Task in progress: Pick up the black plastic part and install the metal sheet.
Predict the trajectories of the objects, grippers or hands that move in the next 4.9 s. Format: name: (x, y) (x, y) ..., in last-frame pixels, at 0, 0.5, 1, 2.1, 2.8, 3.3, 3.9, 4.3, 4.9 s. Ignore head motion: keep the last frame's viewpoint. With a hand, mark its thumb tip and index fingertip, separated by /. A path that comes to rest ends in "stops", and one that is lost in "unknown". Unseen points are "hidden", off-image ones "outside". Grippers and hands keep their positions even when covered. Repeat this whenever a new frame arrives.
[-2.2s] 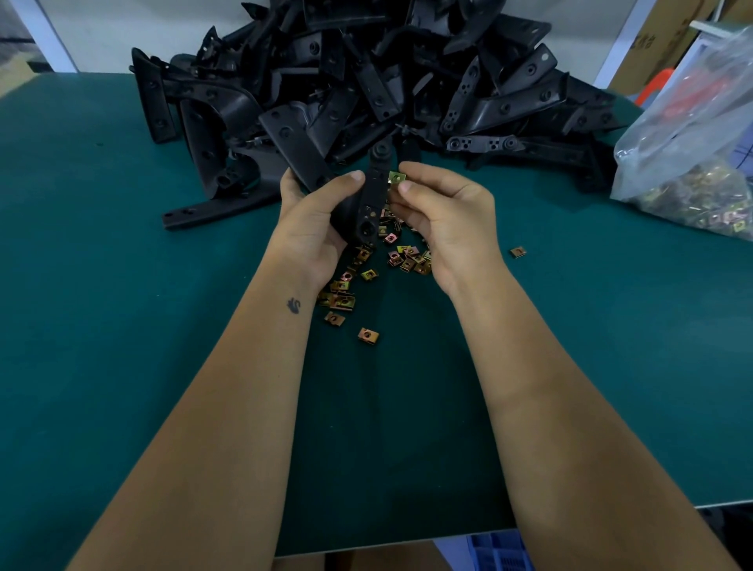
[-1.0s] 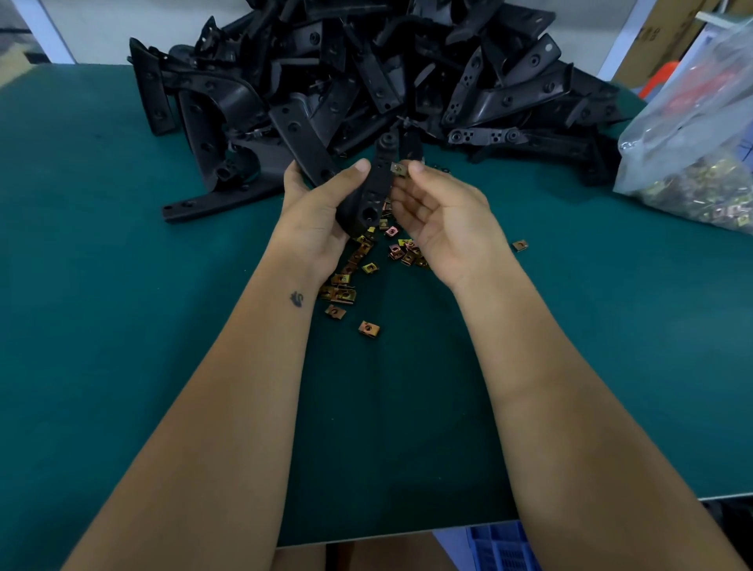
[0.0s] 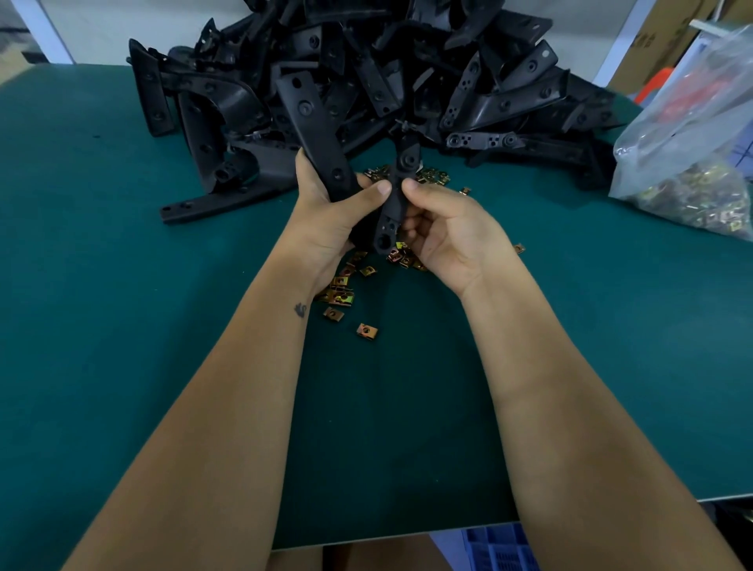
black plastic bracket: (341, 182) (354, 189) (328, 172) (308, 165) (304, 166) stops
brass metal clip: (407, 181) (397, 178) (387, 174) (368, 170) (367, 170) (369, 168) (368, 167) stops
brass metal clip: hidden hidden hidden hidden (405, 189) (407, 175) (399, 173) (391, 176) (384, 178)
left hand: (390, 189)/(350, 153) (401, 194)/(367, 153) (369, 177)/(343, 141) (344, 166)/(327, 155) (344, 170)/(324, 162) (347, 171)/(325, 166) (347, 170)/(326, 165) (346, 170)/(325, 168) (344, 169)/(323, 161)
right hand: (400, 189)/(405, 197) (396, 189)/(405, 193) (427, 154)/(381, 183) (418, 221)/(403, 215) (404, 204)/(401, 180) (409, 185)/(412, 169) (398, 186)/(399, 169) (393, 190)/(395, 174) (389, 200)/(381, 170)

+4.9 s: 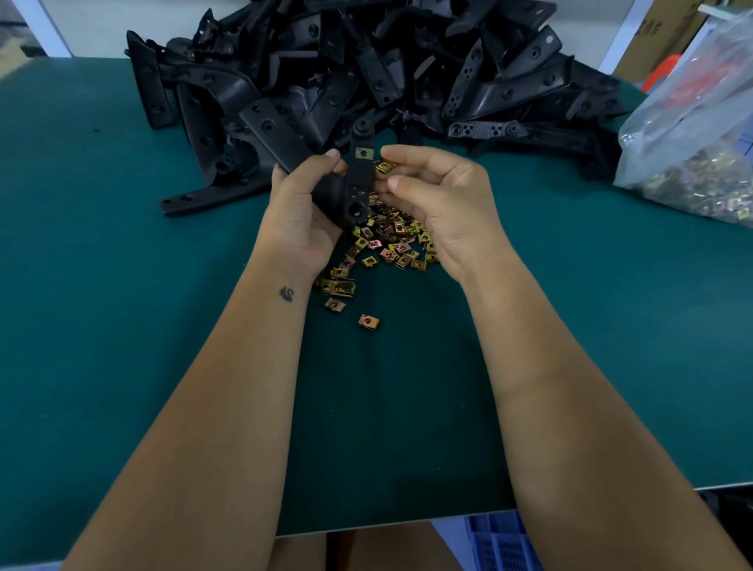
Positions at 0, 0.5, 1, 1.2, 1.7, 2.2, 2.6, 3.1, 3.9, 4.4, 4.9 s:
black plastic bracket: (300, 155) (297, 156) (294, 159) (287, 160) (296, 154) (300, 160) (299, 160) (299, 160) (315, 164) (301, 156) (318, 171)
brass metal clip: (365, 153) (360, 146) (359, 143) (348, 139) (365, 144) (365, 150) (362, 150) (364, 149) (380, 157) (367, 143) (363, 116)
brass metal clip: (385, 167) (380, 169) (375, 178) (374, 170) (377, 179) (374, 188) (372, 189) (372, 190) (368, 189) (365, 188) (385, 153)
left hand: (344, 159)/(323, 151) (342, 159)/(330, 154) (339, 155)/(321, 153) (333, 155)/(319, 151) (344, 154)/(321, 148) (349, 158)/(317, 139) (348, 158)/(315, 139) (349, 157)/(310, 132) (364, 164)/(324, 137) (349, 156)/(316, 137) (306, 151)/(294, 129)
right hand: (390, 190)/(382, 159) (383, 186)/(381, 163) (377, 188)/(376, 175) (377, 192)/(372, 168) (377, 185)/(369, 192) (371, 193)/(372, 199) (370, 194)/(370, 198) (367, 194)/(373, 199) (364, 197)/(390, 209) (394, 152)/(370, 196) (389, 169)/(392, 172)

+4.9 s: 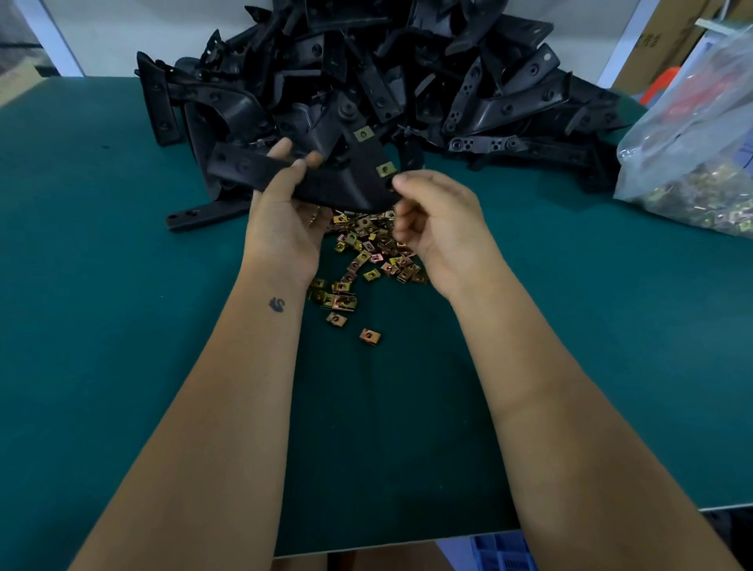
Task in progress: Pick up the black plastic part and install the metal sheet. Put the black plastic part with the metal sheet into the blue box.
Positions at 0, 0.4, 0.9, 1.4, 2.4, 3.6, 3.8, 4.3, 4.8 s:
black plastic bracket: (320, 187) (374, 182) (498, 201) outside hidden hidden hidden hidden hidden
black plastic bracket: (241, 204) (241, 204) (241, 204) (241, 204) (241, 204) (272, 216) (272, 221) (277, 233) (305, 240)
brass metal clip: (364, 134) (411, 112) (557, 104) outside hidden hidden hidden hidden hidden
brass metal clip: (386, 170) (443, 136) (606, 128) outside hidden hidden hidden hidden hidden
brass metal clip: hidden hidden hidden hidden hidden (386, 227) (372, 227) (388, 188) (395, 184)
left hand: (308, 168)/(297, 147) (354, 166)/(352, 168) (485, 200)/(490, 177) outside (502, 212)/(535, 215) (290, 216)/(260, 180) (300, 217)/(275, 187) (288, 204)/(286, 219) (327, 170)/(309, 218)
right hand: (389, 185)/(392, 189) (394, 183)/(399, 178) (507, 174)/(505, 179) outside (527, 170)/(511, 169) (381, 225)/(381, 220) (374, 215)/(374, 217) (391, 190)/(388, 184) (403, 190)/(396, 185)

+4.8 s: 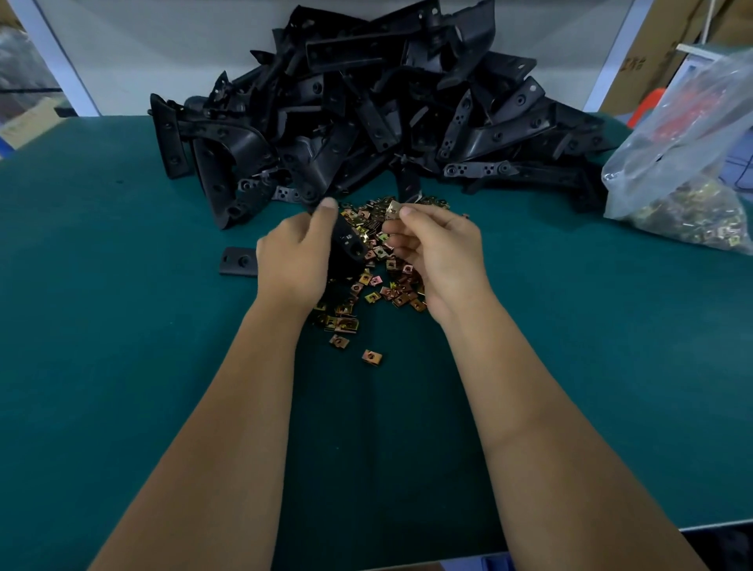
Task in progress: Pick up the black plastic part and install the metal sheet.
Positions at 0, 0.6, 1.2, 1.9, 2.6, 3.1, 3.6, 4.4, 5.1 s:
black plastic bracket: (308, 266) (315, 273) (315, 273) (315, 273) (319, 273) (319, 271) (319, 237) (336, 254) (339, 252)
brass metal clip: (393, 211) (378, 212) (370, 215) (402, 208) (418, 195) (408, 203) (392, 210) (385, 223) (390, 221)
left hand: (328, 200)/(312, 245) (352, 200)/(348, 172) (361, 215)/(374, 219) (383, 231)/(381, 240) (333, 220)/(318, 215) (343, 226)/(336, 268) (331, 214)/(306, 230) (366, 232)/(341, 255) (372, 229)/(354, 250)
right hand: (400, 216)/(393, 212) (382, 218)/(379, 202) (376, 221)/(372, 209) (405, 215)/(402, 209) (422, 210)/(417, 201) (411, 213)/(418, 189) (396, 216)/(388, 209) (383, 225)/(382, 208) (389, 223)/(398, 210)

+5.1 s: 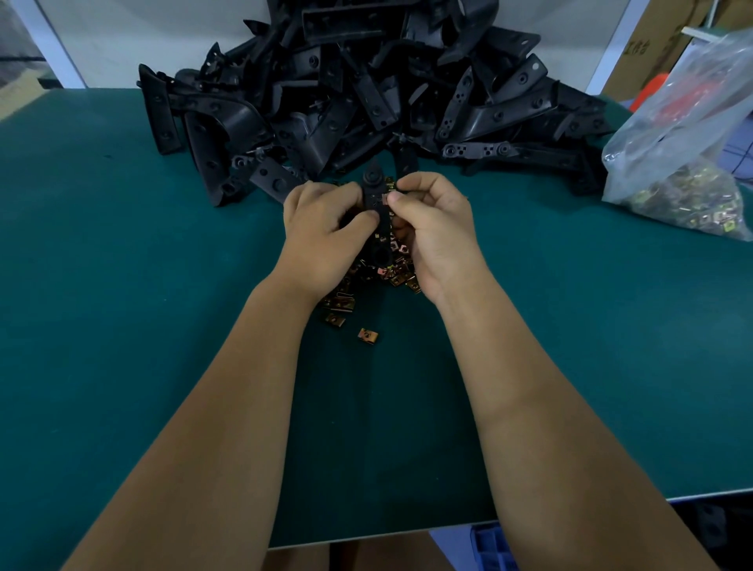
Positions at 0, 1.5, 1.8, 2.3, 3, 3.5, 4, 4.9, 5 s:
black plastic bracket: (335, 230) (303, 236) (306, 237) (308, 243) (322, 242) (321, 243) (322, 240) (328, 235) (328, 235)
brass metal clip: (387, 199) (318, 182) (324, 183) (331, 189) (346, 186) stops
brass metal clip: hidden hidden hidden (371, 226) (384, 195) (378, 202) stops
left hand: (369, 207)/(350, 228) (314, 187)/(309, 217) (319, 187)/(313, 217) (325, 189)/(320, 219) (341, 191)/(330, 221) (346, 191)/(335, 222) (347, 189)/(341, 218) (355, 188)/(347, 215) (354, 188)/(345, 214)
right hand: (386, 201)/(396, 188) (384, 237)/(374, 230) (384, 240)/(368, 236) (371, 226)/(369, 235) (392, 195)/(383, 192) (383, 208)/(375, 191) (388, 200)/(378, 187) (380, 199)/(375, 196) (378, 202)/(373, 197)

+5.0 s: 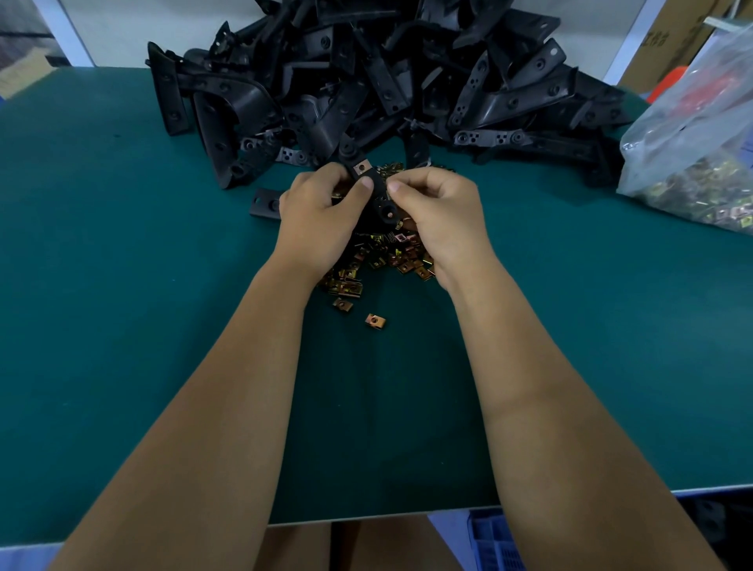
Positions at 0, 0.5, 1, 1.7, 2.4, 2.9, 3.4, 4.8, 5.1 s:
black plastic bracket: (338, 219) (333, 212) (335, 212) (334, 214) (333, 211) (340, 212) (347, 213) (389, 177) (384, 173)
brass metal clip: (362, 167) (358, 158) (355, 157) (352, 154) (349, 151) (359, 154) (359, 160) hidden (420, 102)
brass metal clip: (389, 190) (386, 186) (386, 184) (382, 180) (381, 178) (388, 182) (385, 190) hidden (455, 123)
left hand: (366, 172)/(355, 199) (366, 167)/(361, 184) (363, 165)/(355, 185) (360, 163)/(357, 179) (360, 161)/(355, 181) (369, 164)/(363, 182) (348, 161)/(352, 183) (323, 157)/(331, 158) (324, 149)/(322, 152)
right hand: (389, 187)/(384, 181) (387, 183)/(390, 170) (371, 198)/(386, 174) (373, 194)/(386, 173) (374, 193)/(384, 175) (382, 191)/(393, 177) (371, 204)/(379, 149) (435, 158)/(437, 161) (401, 174)/(408, 168)

